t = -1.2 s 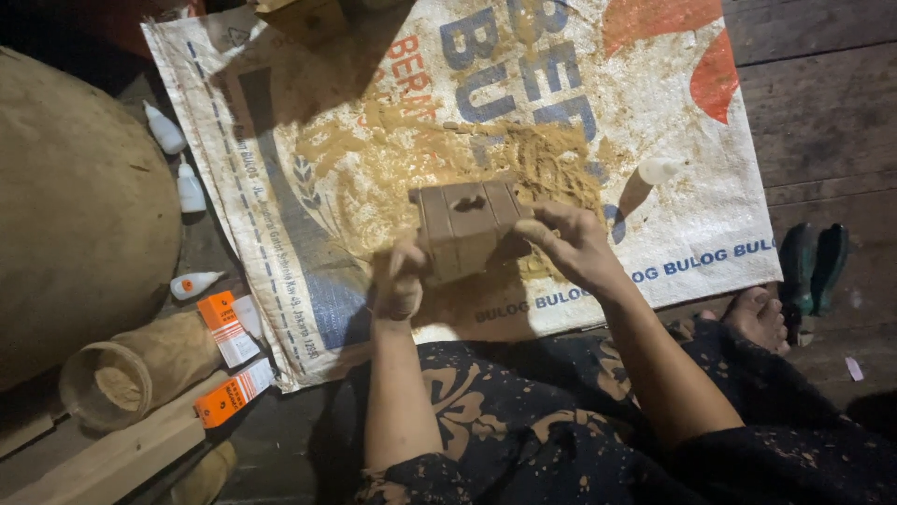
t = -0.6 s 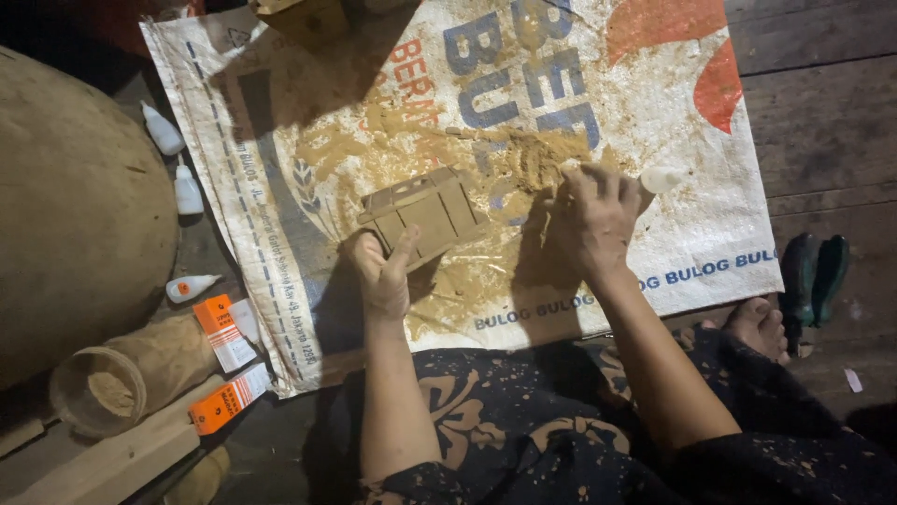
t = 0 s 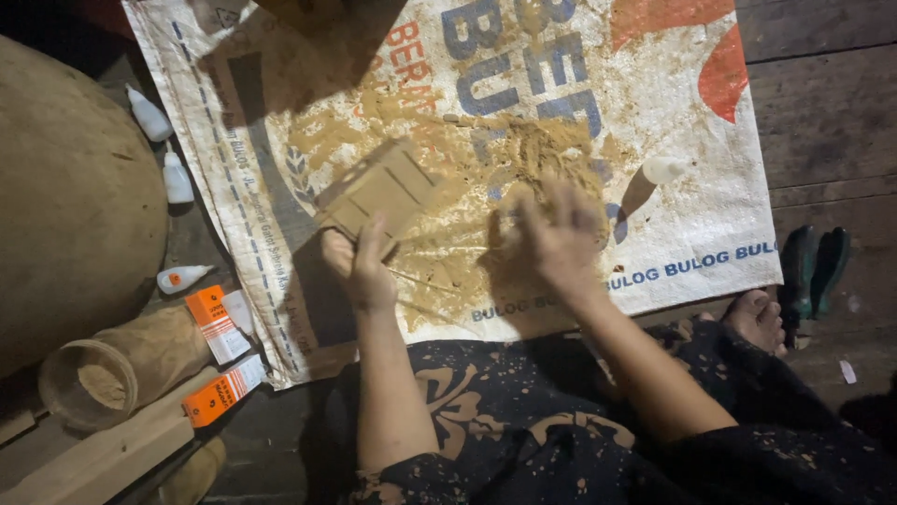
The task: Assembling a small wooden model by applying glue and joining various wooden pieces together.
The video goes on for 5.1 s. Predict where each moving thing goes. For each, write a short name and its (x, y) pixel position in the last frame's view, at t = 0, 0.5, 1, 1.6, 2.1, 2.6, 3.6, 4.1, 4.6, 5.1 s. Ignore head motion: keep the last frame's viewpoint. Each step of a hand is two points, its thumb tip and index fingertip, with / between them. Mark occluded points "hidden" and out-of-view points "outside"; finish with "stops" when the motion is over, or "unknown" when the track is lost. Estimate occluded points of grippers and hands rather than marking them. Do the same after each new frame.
small wooden box model: (378, 194) (346, 205) (401, 197) (446, 202) (470, 207) (473, 210) (472, 208) (473, 206) (475, 213) (475, 216)
left hand: (388, 214)/(375, 217) (326, 250)/(317, 232) (389, 226)/(383, 254) (457, 239)/(433, 249) (463, 241)/(448, 245) (468, 246)/(457, 251) (473, 242)/(457, 254) (471, 239)/(453, 255) (481, 247)/(462, 256) (468, 240)/(452, 246)
right hand: (508, 225)/(515, 189) (378, 242)/(388, 199) (505, 196)/(531, 151) (556, 173)/(555, 179) (534, 191)/(538, 177) (525, 192)/(535, 176) (517, 196)/(539, 177) (527, 192)/(536, 170) (505, 210)/(517, 177) (552, 196)/(563, 197)

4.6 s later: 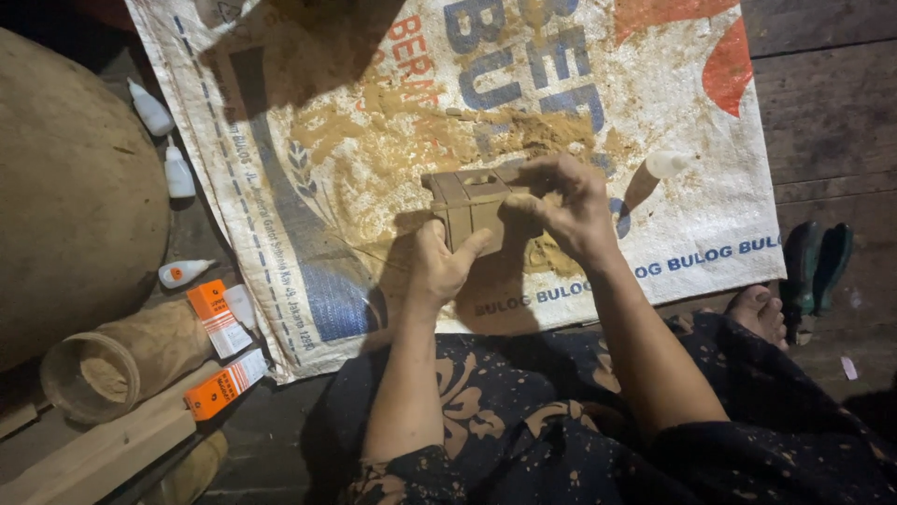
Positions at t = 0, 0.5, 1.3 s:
right hand: (508, 203)/(519, 170) (554, 191)/(565, 191) (499, 205)/(513, 186)

